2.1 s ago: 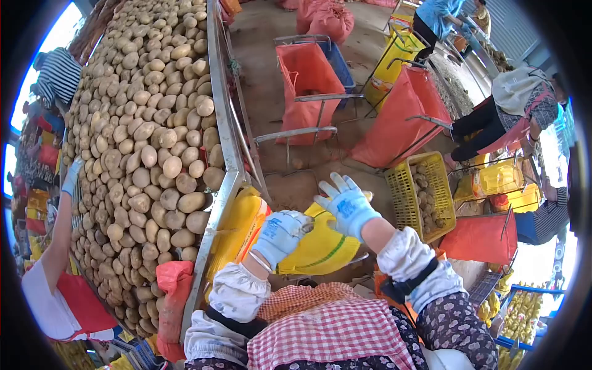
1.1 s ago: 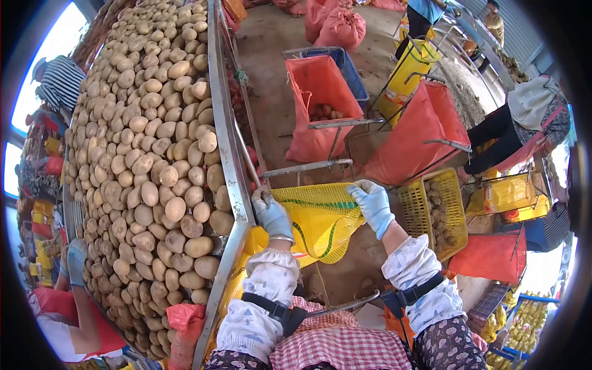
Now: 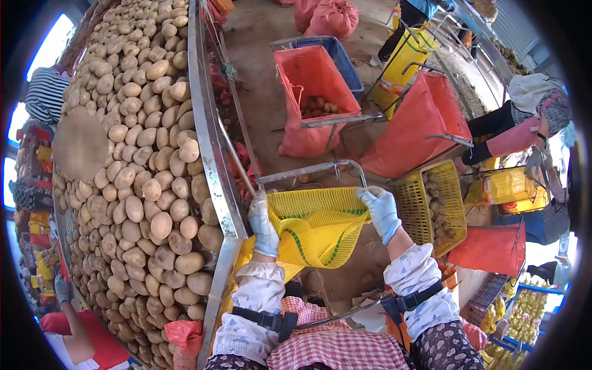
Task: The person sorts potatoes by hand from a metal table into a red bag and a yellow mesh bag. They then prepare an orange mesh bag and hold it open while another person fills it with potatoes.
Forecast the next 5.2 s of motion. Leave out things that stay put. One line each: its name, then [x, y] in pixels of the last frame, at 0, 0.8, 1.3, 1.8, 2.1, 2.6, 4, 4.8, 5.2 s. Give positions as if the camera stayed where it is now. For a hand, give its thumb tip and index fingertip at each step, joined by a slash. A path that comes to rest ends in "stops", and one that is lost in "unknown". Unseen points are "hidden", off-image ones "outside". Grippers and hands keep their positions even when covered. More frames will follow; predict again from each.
yellow mesh bag: [316, 225] [323, 237] [311, 241] [321, 257] [318, 249] [306, 236] [314, 250] [320, 239] [309, 266]
left hand: [249, 196]/[269, 194] [291, 254]/[288, 233] [317, 328]/[313, 299] [326, 341]/[324, 306] [325, 330]/[322, 297] [320, 328]/[325, 293] [287, 299]/[287, 285] [290, 293]/[292, 281] [282, 343]/[282, 326]
right hand: [356, 189]/[355, 193] [360, 232]/[359, 208] [354, 284]/[352, 272] [366, 311]/[351, 282] [363, 290]/[352, 266] [349, 296]/[333, 265] [350, 292]/[354, 279] [359, 283]/[352, 273] [340, 301]/[333, 289]

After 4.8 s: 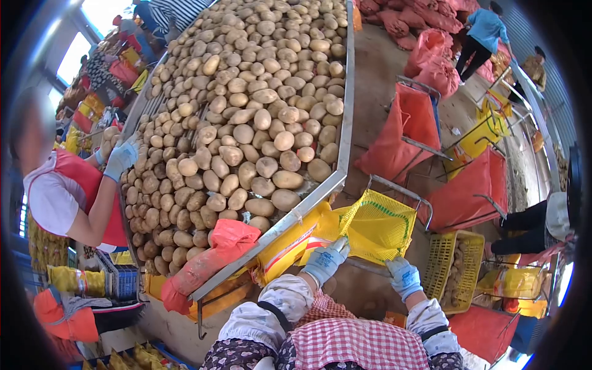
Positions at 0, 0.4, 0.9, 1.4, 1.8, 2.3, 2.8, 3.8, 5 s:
oblong potato: [288, 179] [288, 179] [283, 182] [306, 229] [426, 90] hidden hidden hidden hidden
rough brown potato: hidden hidden hidden hidden hidden [203, 174] [187, 198] hidden hidden
left hand: [338, 256]/[344, 247] [330, 278]/[338, 263] [185, 233]/[185, 222] [250, 183]/[254, 164] [256, 180]/[255, 163] [191, 183]/[196, 157] [168, 203]/[175, 199] [173, 241]/[162, 223] [144, 261]/[135, 252]
right hand: [390, 277]/[389, 265] [389, 262]/[393, 245] [268, 190]/[287, 173] [299, 207]/[292, 228] [437, 75]/[421, 71] [209, 180]/[222, 159] [183, 196]/[187, 188] [187, 224]/[186, 207] [191, 240]/[191, 230]

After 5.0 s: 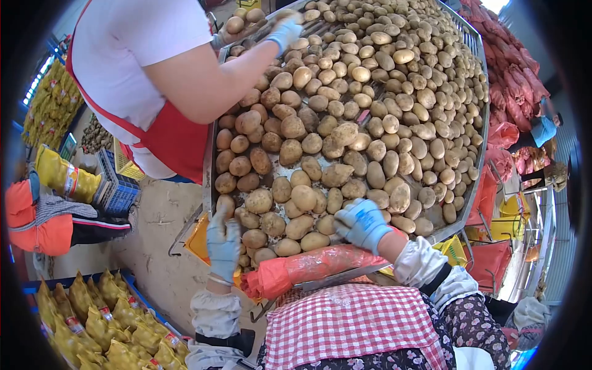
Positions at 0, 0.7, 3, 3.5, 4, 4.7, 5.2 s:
left hand: [240, 221]/[223, 202] [313, 205]/[303, 180] [306, 187]/[284, 159] [303, 230]/[298, 205] [315, 209]/[304, 191] [323, 200]/[326, 173] [323, 194]/[316, 175]
right hand: [337, 224]/[336, 211] [346, 193]/[324, 193] [388, 222]/[394, 201] [382, 218]/[382, 213] [421, 212]/[420, 208] [405, 211]/[414, 196] [366, 205]/[370, 192]

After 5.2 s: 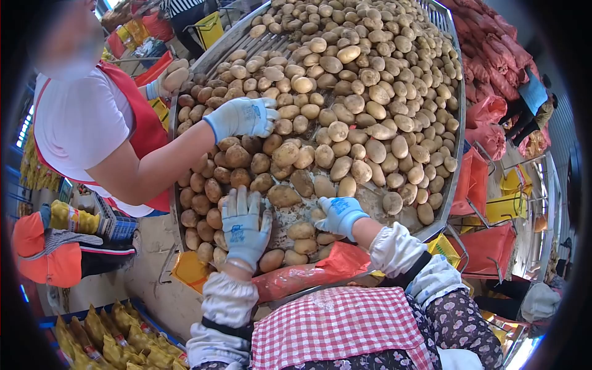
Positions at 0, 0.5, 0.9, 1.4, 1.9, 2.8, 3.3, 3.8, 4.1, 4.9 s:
dark brown potato: hidden hidden hidden hidden hidden [279, 154] [375, 177] [429, 217] hidden hidden
smooth pale potato: hidden hidden hidden hidden hidden hidden hidden [431, 241] [479, 175] [443, 217]
left hand: [267, 220]/[258, 203] [296, 214]/[290, 188] [250, 166]/[238, 147] [248, 139]/[244, 133] [258, 135]/[244, 136] [256, 148]/[279, 152] [287, 215]/[273, 186] [273, 207]/[261, 187] [271, 205]/[258, 183] [289, 221]/[282, 192]
right hand: [318, 223]/[324, 208] [355, 179]/[342, 180] [347, 178]/[351, 173] [317, 195]/[311, 193] [363, 156]/[336, 174] [304, 187]/[301, 159] [369, 194]/[364, 173] [433, 215]/[422, 215] [495, 163]/[478, 155] [446, 202]/[435, 206]

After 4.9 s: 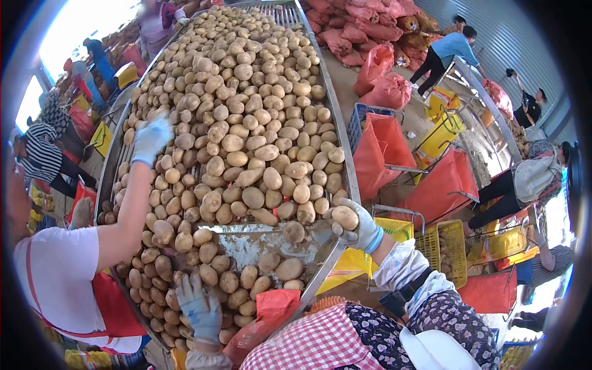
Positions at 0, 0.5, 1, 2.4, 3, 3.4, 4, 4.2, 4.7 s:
smooth pale potato: [345, 217] [352, 218] [398, 142] hidden hidden hidden hidden hidden hidden
oval tan potato: hidden hidden hidden [211, 306] [208, 299] [214, 289] [229, 249] hidden hidden
left hand: [212, 297]/[193, 279] [212, 280]/[193, 262] [218, 287]/[196, 268] [196, 331]/[177, 329] [199, 312]/[180, 298] [190, 328]/[175, 319] [177, 306]/[162, 299] [184, 289]/[163, 275] [189, 281]/[174, 267]
right hand: [341, 201]/[328, 214] [359, 201]/[338, 211] [408, 139]/[394, 141] [235, 310]/[224, 304] [198, 292]/[194, 295] [208, 269]/[197, 284] [226, 266]/[218, 248] [221, 286]/[207, 268] [222, 300]/[211, 283]

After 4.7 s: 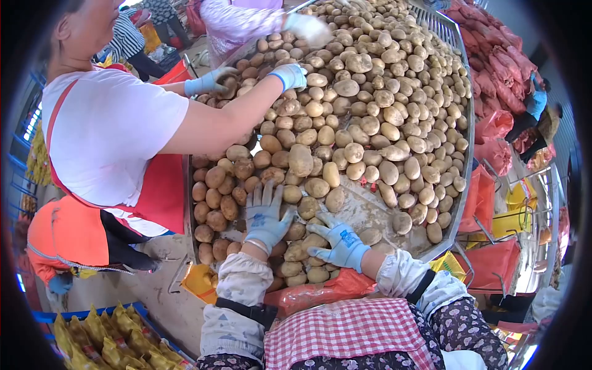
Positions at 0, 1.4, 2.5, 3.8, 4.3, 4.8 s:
large potato: hidden [329, 179] [350, 214] hidden hidden hidden
left hand: [289, 211]/[281, 189] [284, 240]/[272, 210] [291, 252]/[279, 223] [254, 239]/[237, 223] [243, 277]/[225, 255] [238, 252]/[218, 227]
right hand: [314, 248]/[312, 225] [340, 155]/[314, 163] [361, 193]/[339, 198] [386, 207]/[378, 195] [296, 277]/[284, 264] [274, 278]/[271, 269]

